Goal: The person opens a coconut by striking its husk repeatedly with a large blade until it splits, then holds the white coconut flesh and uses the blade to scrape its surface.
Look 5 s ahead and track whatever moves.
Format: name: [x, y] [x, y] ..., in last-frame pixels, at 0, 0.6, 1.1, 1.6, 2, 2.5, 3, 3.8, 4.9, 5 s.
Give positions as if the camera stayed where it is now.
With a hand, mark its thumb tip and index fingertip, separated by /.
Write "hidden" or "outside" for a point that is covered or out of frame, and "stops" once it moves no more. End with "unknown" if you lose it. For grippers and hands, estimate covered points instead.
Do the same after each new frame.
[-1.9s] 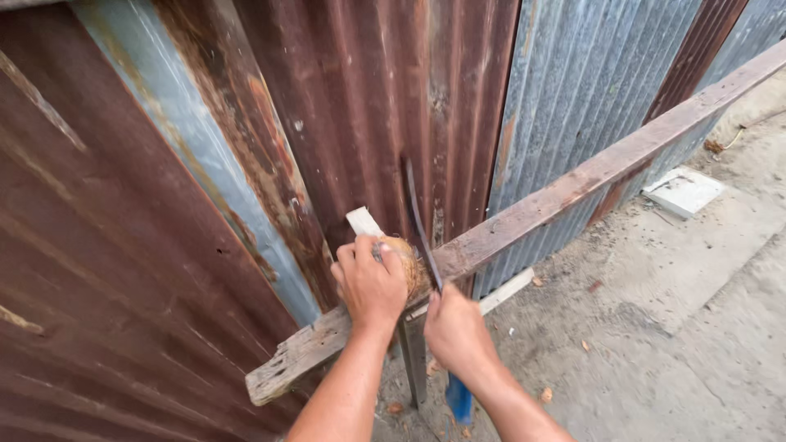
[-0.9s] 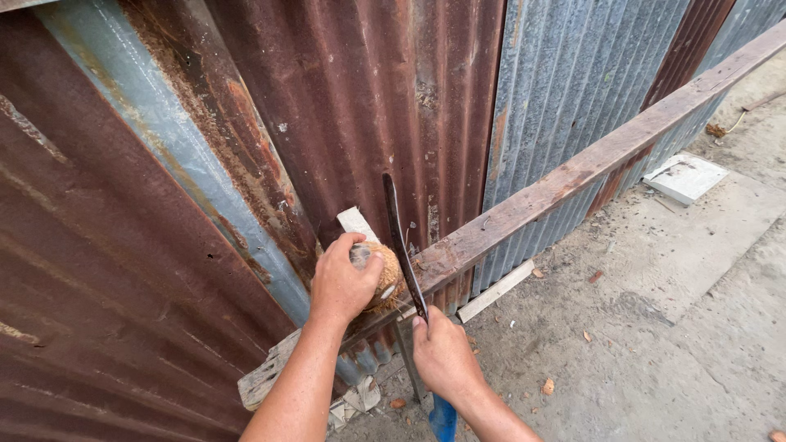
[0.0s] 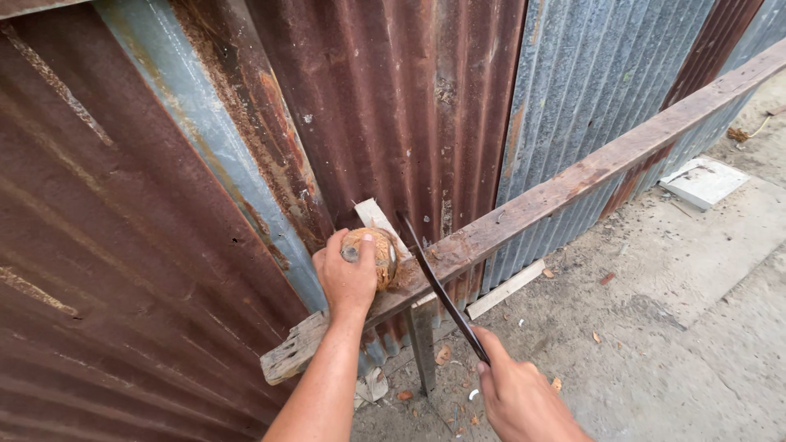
machete with blue handle: [467, 331] [483, 366] [486, 359] [490, 370] [489, 362] [475, 356] [481, 348] [508, 331] [507, 348] [512, 345]
brown coconut, larger part: [370, 258] [366, 259] [363, 262] [360, 262] [365, 260] [363, 261] [361, 263] [369, 258] [388, 257] [389, 256]
left hand: [369, 236]/[344, 227] [378, 235]/[342, 236] [377, 244]/[338, 240] [351, 239]/[335, 257] [388, 252]/[343, 235] [386, 257]/[345, 234] [380, 257]/[341, 239] [384, 283]/[357, 230] [408, 255]/[377, 226] [406, 254]/[378, 226]
right hand: [483, 366]/[477, 326] [504, 403]/[497, 363] [503, 395]/[497, 352] [508, 404]/[500, 368] [509, 396]/[499, 353] [524, 402]/[506, 360] [524, 388]/[506, 365] [532, 371]/[528, 347] [526, 378]/[525, 362] [537, 374]/[533, 359]

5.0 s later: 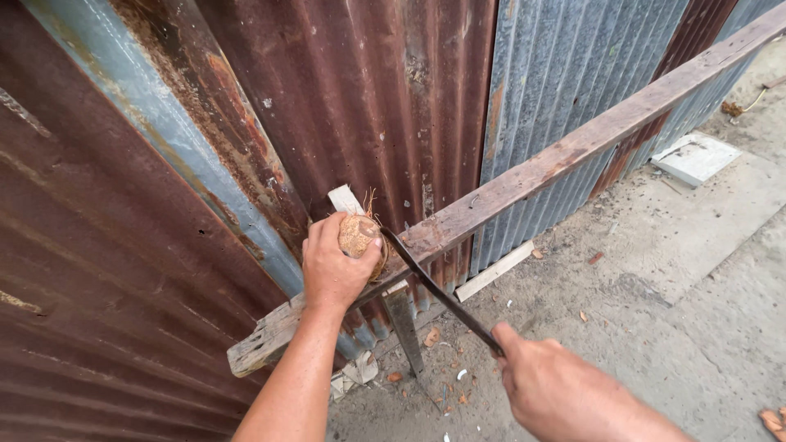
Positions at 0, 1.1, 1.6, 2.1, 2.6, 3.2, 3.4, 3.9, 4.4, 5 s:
machete with blue handle: [481, 334] [476, 326] [496, 300] [410, 242] [414, 234] [411, 247] [400, 260] [400, 254] [408, 260] [403, 251]
left hand: [375, 243]/[346, 215] [371, 247]/[344, 218] [369, 250]/[347, 220] [379, 257]/[354, 228] [377, 258]/[345, 230] [377, 259]/[349, 233] [376, 256]/[349, 230] [381, 249]/[356, 217] [380, 254]/[361, 221] [364, 255]/[335, 223]
right hand: [505, 363]/[503, 347] [520, 360]/[515, 349] [508, 341]/[520, 350] [413, 265]/[415, 277] [415, 263]/[423, 265] [413, 270]/[421, 269] [400, 272]/[409, 273] [401, 274]/[412, 276] [413, 272]/[422, 278] [407, 268]/[417, 274]

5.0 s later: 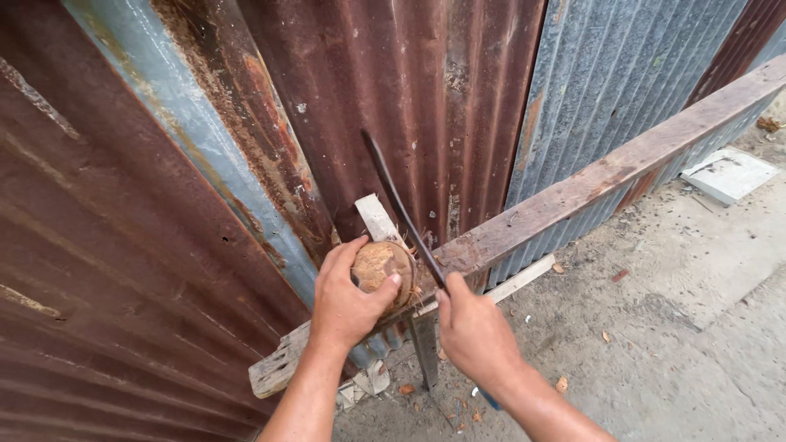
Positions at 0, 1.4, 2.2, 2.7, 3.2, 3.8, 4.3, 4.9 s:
machete with blue handle: [436, 273] [437, 281] [428, 272] [427, 270] [449, 293] [505, 376] [504, 370] [497, 363]
brown coconut, larger part: [382, 274] [378, 272] [385, 269] [378, 267] [371, 278] [360, 277] [362, 275] [365, 272]
left hand: [394, 276]/[363, 239] [390, 274]/[362, 237] [406, 267]/[381, 236] [398, 273]/[377, 236] [393, 290]/[356, 249] [377, 260]/[328, 246] [379, 260]/[329, 244] [388, 264]/[341, 249]
right hand: [440, 293]/[450, 299] [439, 297]/[449, 303] [432, 291]/[441, 295] [438, 291]/[446, 296] [453, 311]/[465, 317] [539, 423]/[527, 382] [545, 422]/[535, 389] [558, 424]/[525, 369]

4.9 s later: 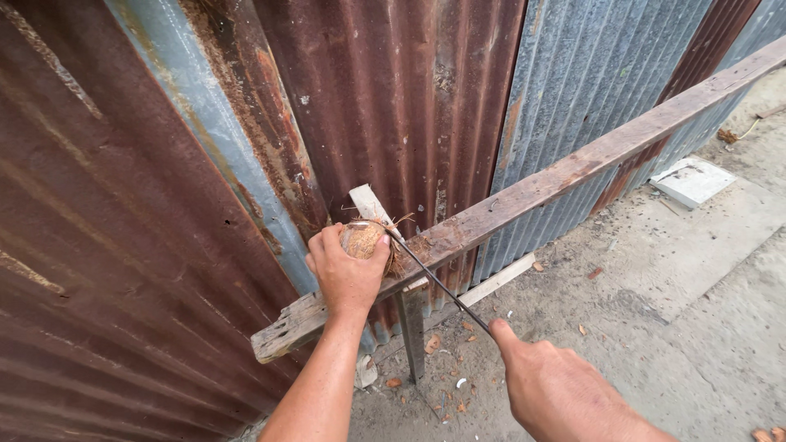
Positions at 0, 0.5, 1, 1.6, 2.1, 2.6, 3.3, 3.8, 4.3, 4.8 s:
machete with blue handle: [479, 322] [479, 317] [507, 314] [487, 316] [517, 302] [502, 310] [511, 310] [511, 309] [482, 317] [481, 310]
brown coconut, larger part: [364, 248] [368, 246] [371, 245] [373, 244] [375, 249] [377, 248] [381, 241] [378, 246] [351, 252] [360, 247]
left hand: [384, 241]/[342, 227] [390, 243]/[350, 228] [389, 249]/[360, 222] [393, 243]/[359, 222] [391, 254]/[367, 225] [395, 250]/[366, 224] [406, 242]/[370, 212] [397, 254]/[373, 219] [367, 248]/[325, 229] [378, 244]/[338, 221]
right hand: [529, 368]/[503, 327] [519, 348]/[508, 343] [536, 334]/[538, 340] [523, 338]/[512, 335] [533, 316]/[535, 314] [536, 332]/[529, 323] [539, 335]/[546, 336] [546, 328]/[528, 314] [503, 341]/[506, 337] [478, 325]/[490, 330]

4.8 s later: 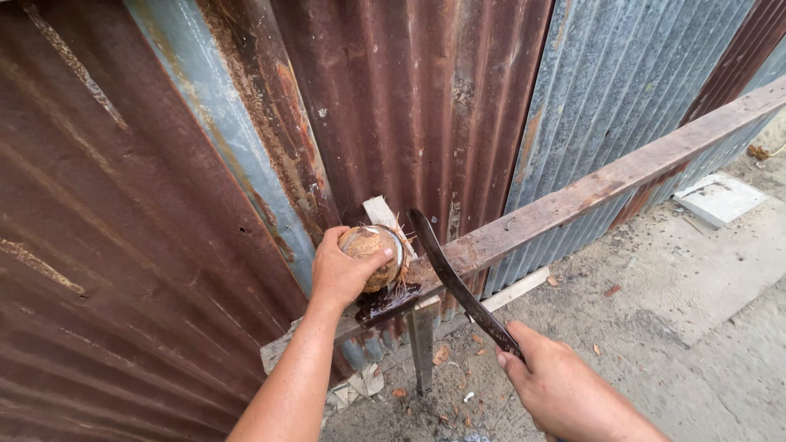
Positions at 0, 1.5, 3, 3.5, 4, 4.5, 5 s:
machete with blue handle: [494, 329] [439, 260] [515, 339] [504, 339] [445, 285] [447, 277] [433, 268]
brown coconut, larger part: [370, 255] [375, 250] [385, 255] [400, 262] [396, 254] [389, 258] [382, 279]
left hand: [388, 253]/[349, 229] [396, 251]/[350, 218] [403, 236]/[365, 229] [420, 234]/[386, 220] [416, 245]/[387, 227] [406, 258]/[376, 229] [397, 272]/[380, 251]
right hand: [491, 345]/[503, 350] [423, 275]/[427, 263] [555, 374]/[554, 372] [515, 365]/[520, 365] [448, 301]/[453, 312] [443, 289]/[442, 297] [406, 290]/[415, 261]

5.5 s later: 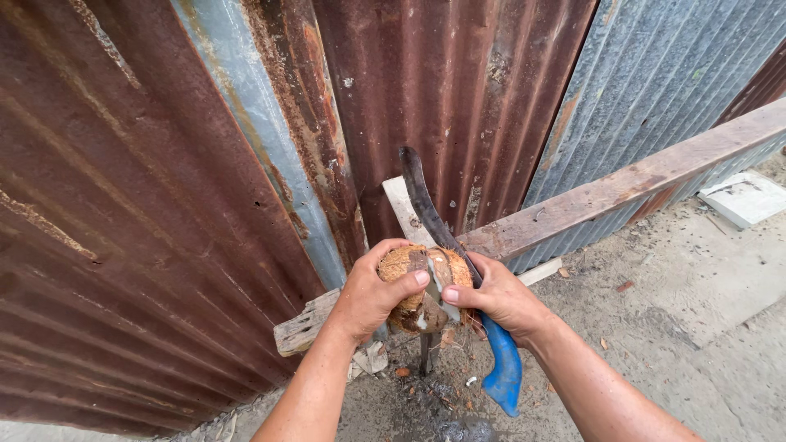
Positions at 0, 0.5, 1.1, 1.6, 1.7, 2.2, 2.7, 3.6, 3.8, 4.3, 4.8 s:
machete with blue handle: [467, 268] [482, 270] [513, 284] [538, 281] [505, 266] [453, 253] [483, 262] [464, 291] [466, 293] [456, 293] [453, 295]
brown coconut, larger part: [409, 286] [369, 267] [394, 241] [407, 205] [369, 211] [326, 241] [315, 289] [290, 295] [285, 296] [167, 364] hidden
coconut half with white flesh and loose fibers: [453, 281] [482, 269] [510, 272] [533, 269] [495, 246] [448, 252] [468, 253] [449, 287] [448, 287] [438, 283] [416, 280]
left hand: [426, 276]/[417, 248] [335, 243]/[364, 234] [372, 215]/[385, 223] [400, 195]/[392, 193] [361, 200]/[355, 198] [317, 232]/[315, 229] [328, 272]/[304, 276] [301, 301]/[290, 304] [288, 294]/[277, 296] [412, 299]/[386, 242] [427, 328]/[385, 248]
right hand: [444, 292]/[442, 269] [510, 255]/[461, 242] [557, 257]/[508, 249] [580, 254]/[537, 253] [537, 230]/[499, 236] [478, 228]/[449, 234] [495, 232]/[475, 248] [477, 269]/[456, 283] [478, 267]/[456, 284] [476, 263]/[441, 288] [466, 267]/[432, 288]

